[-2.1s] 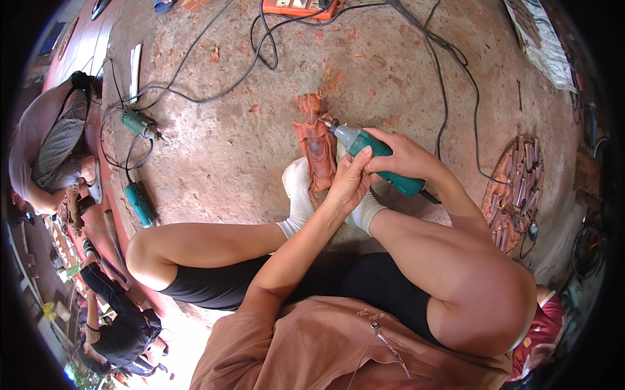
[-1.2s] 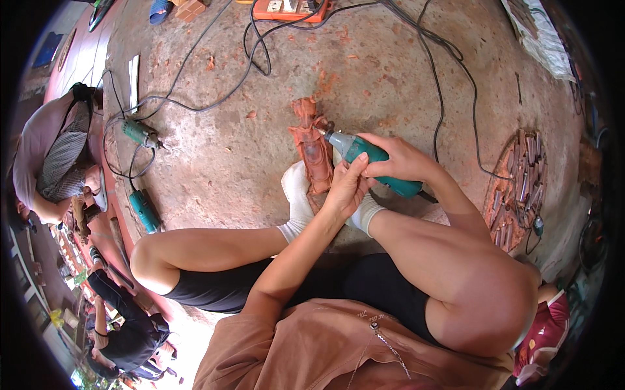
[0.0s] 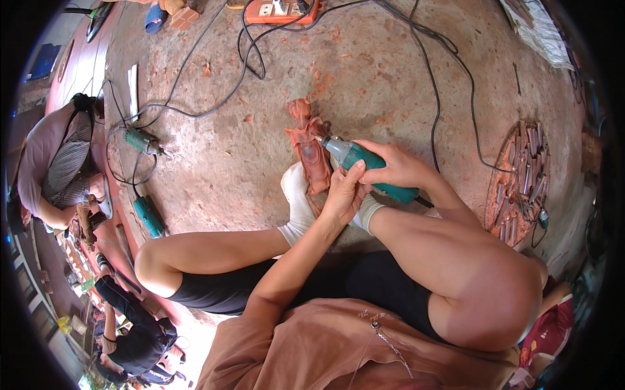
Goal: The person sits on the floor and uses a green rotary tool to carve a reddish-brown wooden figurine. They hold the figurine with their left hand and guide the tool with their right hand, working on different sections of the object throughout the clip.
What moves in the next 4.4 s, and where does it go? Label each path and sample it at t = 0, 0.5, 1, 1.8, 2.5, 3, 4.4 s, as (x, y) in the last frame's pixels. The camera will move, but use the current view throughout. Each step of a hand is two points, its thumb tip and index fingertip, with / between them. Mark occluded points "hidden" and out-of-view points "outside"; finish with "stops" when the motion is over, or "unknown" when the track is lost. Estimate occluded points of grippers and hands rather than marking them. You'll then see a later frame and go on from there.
green rotary carving tool: (368, 169) (372, 156) stops
left hand: (358, 159)/(364, 159) (362, 146)/(369, 144) (354, 145)/(367, 143) (354, 145)/(367, 143) (353, 143)/(367, 140) (351, 143)/(366, 140) (353, 147)/(364, 146)
right hand: (365, 178)/(356, 142) (365, 165)/(359, 132) (358, 163)/(363, 141) stops

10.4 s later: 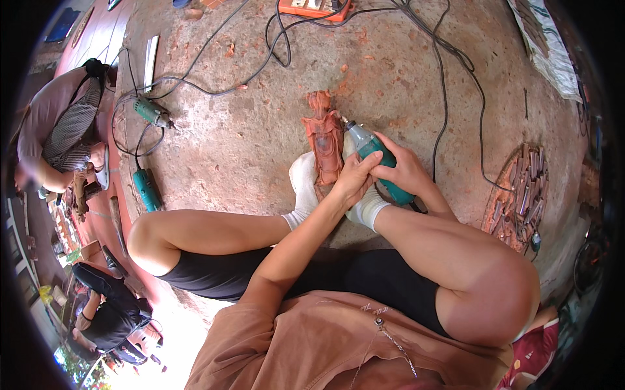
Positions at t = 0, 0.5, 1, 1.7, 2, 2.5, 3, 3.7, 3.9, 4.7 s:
green rotary carving tool: (379, 163) (392, 158) (390, 145) (399, 148) (411, 148) (419, 162) (405, 172) (419, 165) (413, 164) (401, 170)
reddish-brown wooden figurine: (325, 145) (325, 145) (325, 145) (328, 151) (330, 150) (299, 127) (300, 140) (296, 143) stops
right hand: (375, 169)/(377, 132) (393, 167)/(389, 124) (393, 159)/(381, 114) (394, 155)/(396, 122) (406, 155)/(407, 123) (416, 173)/(415, 131) (402, 187)/(397, 140) (414, 177)/(408, 132) (413, 179)/(405, 132) (396, 183)/(390, 140)

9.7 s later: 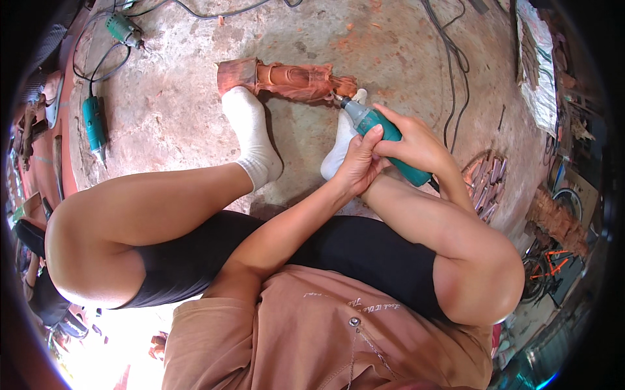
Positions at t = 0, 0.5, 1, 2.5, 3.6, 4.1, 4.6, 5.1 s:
green rotary carving tool: (386, 139) (382, 141) (382, 142) (382, 142) (390, 111) stops
left hand: (379, 122)/(387, 126) (371, 127)/(381, 128) (373, 127)/(383, 127) (373, 127)/(381, 127) (381, 98)/(389, 95) stops
right hand: (381, 148)/(379, 108) (377, 150)/(375, 110) (377, 151)/(376, 110) (377, 151)/(375, 108) (389, 124)/(375, 85) stops

